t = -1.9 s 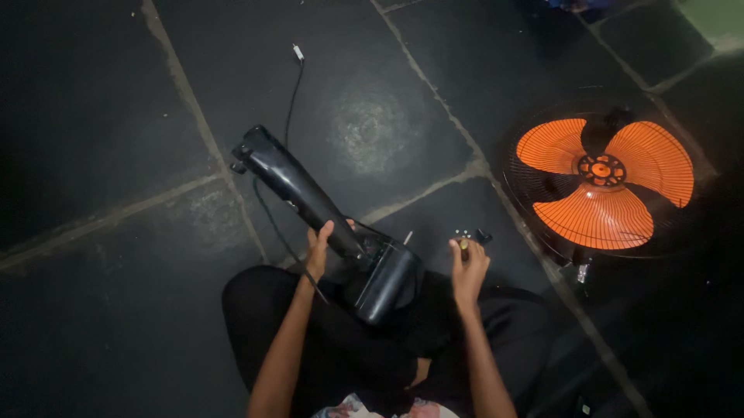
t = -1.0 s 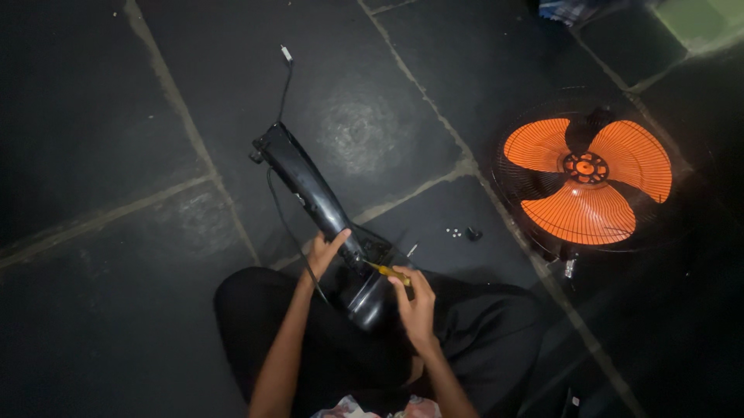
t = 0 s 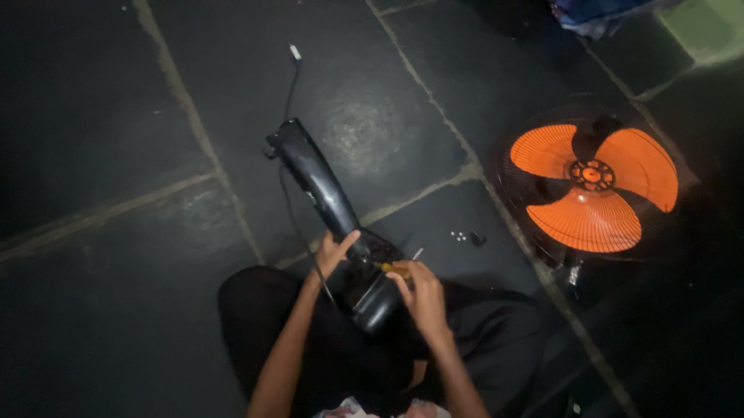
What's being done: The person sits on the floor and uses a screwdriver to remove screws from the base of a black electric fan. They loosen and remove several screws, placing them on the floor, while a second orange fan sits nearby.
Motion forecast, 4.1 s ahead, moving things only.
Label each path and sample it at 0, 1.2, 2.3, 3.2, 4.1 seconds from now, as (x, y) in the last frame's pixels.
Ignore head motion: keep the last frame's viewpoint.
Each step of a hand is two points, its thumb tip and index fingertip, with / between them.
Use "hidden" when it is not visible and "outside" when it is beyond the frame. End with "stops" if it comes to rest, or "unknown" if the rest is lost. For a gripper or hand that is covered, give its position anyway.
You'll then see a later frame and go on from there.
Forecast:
right hand: (391, 275)/(399, 266) (380, 264)/(392, 264) stops

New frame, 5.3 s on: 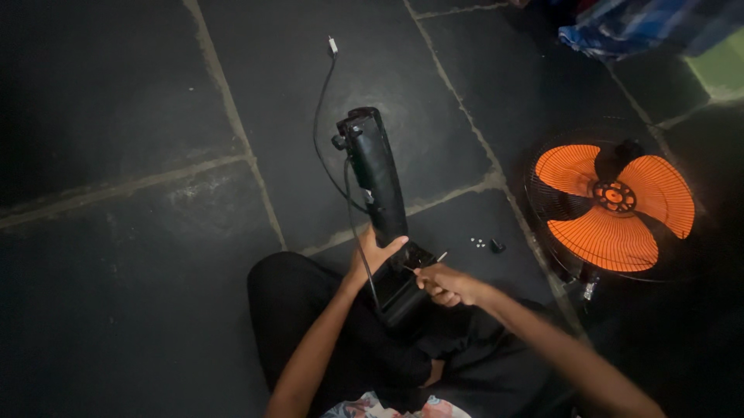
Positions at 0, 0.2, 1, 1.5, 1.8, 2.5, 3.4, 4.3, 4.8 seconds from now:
right hand: (418, 271)/(424, 286) (418, 273)/(424, 288) (410, 271)/(418, 285) (408, 269)/(413, 276) (418, 275)/(423, 276) (421, 278)/(407, 278) (417, 273)/(422, 277) (435, 272)/(438, 270) (426, 279)/(413, 290)

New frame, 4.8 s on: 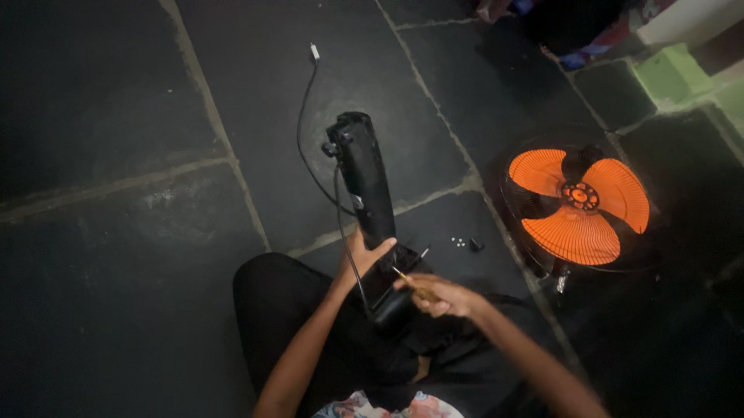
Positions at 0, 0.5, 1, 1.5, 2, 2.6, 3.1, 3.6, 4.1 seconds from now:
right hand: (412, 278)/(399, 290) (418, 274)/(421, 273) (411, 282)/(407, 279) (414, 284)/(417, 280) (420, 283)/(418, 268) (414, 286)/(414, 269) stops

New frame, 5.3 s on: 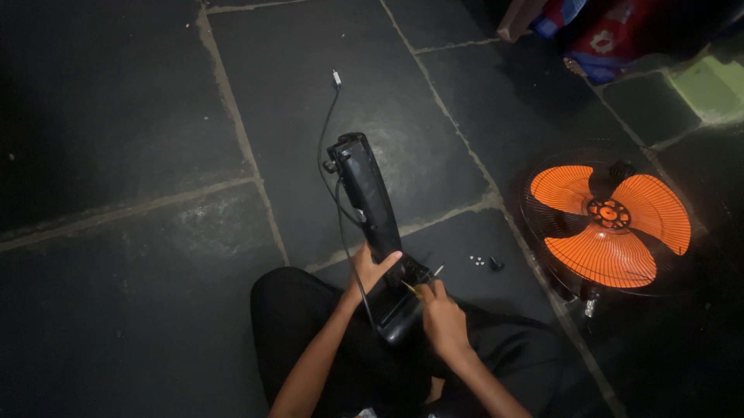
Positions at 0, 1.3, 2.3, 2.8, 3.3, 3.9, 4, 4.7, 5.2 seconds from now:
right hand: (429, 303)/(421, 289) (432, 302)/(423, 282) (427, 297)/(418, 283) (425, 296)/(421, 283) (425, 295)/(420, 284) (419, 294)/(418, 281) (419, 295)/(418, 281) (421, 289)/(418, 279) (422, 290)/(416, 279)

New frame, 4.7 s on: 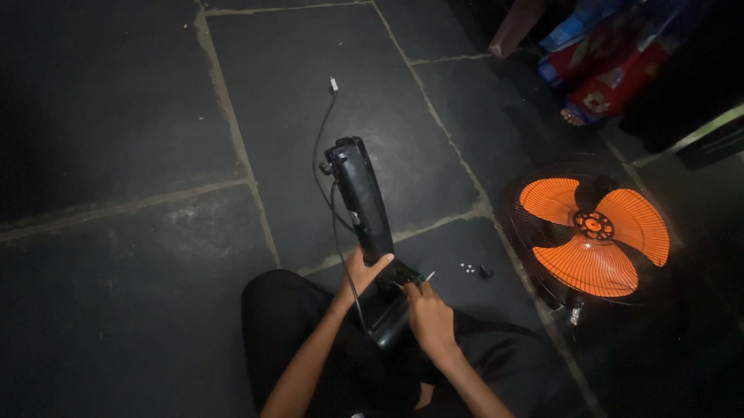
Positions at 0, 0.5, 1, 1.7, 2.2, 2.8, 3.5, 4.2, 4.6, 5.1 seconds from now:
black fan stand with motor housing: (374, 236) (375, 237) (375, 236) (371, 236) (370, 236) (370, 235) (370, 236) (389, 240) (402, 249) (393, 247)
yellow-handled screwdriver: (408, 291) (407, 292) (408, 293) (409, 292) (406, 295) (406, 291) (405, 290) (423, 291) (422, 287) (416, 285)
left hand: (391, 257)/(380, 245) (391, 257)/(377, 243) (391, 258)/(381, 244) (387, 256)/(377, 249) (386, 256)/(373, 245) (387, 256)/(376, 246) (387, 256)/(382, 255) (397, 272)/(386, 246) (377, 255)/(381, 259) (353, 236)/(344, 229)
right hand: (412, 297)/(410, 286) (413, 297)/(407, 286) (408, 295)/(413, 291) (410, 293)/(411, 288) (408, 298)/(407, 292) (405, 292)/(408, 284) (412, 294)/(407, 282) (394, 300)/(420, 282) (385, 291)/(417, 282) (381, 289)/(412, 280)

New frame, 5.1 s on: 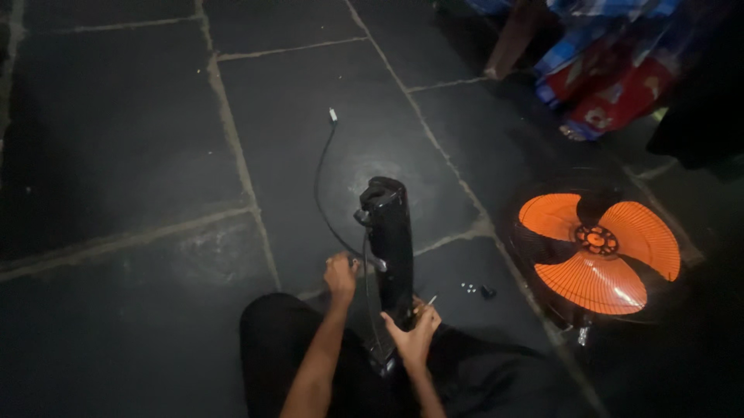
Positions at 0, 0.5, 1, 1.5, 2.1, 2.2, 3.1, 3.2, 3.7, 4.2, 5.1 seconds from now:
black fan stand with motor housing: (394, 272) (390, 271) (392, 271) (397, 272) (370, 266) (372, 267) (369, 269) (371, 268) (376, 265) stops
yellow-handled screwdriver: (418, 310) (414, 305) (426, 277) (457, 278) (505, 313) (510, 316) (471, 325) (454, 326) (416, 337) (431, 333) (411, 322)
left hand: (356, 262)/(348, 255) (378, 269)/(390, 272) (398, 270)/(406, 274) (389, 269)/(403, 275) (355, 272)/(384, 268) (370, 279)/(382, 274) (361, 295)/(365, 283) (367, 298)/(366, 286) (372, 300)/(368, 285) (375, 300)/(369, 286) (376, 300)/(374, 286)
right hand: (383, 315)/(414, 305) (383, 316)/(411, 299) (416, 278)/(415, 274) (442, 278)/(442, 279) (490, 303)/(496, 309) (495, 302)/(496, 311) (468, 323)/(473, 317) (451, 326)/(453, 319) (414, 339)/(412, 327) (419, 335)/(424, 327) (400, 322)/(405, 311)

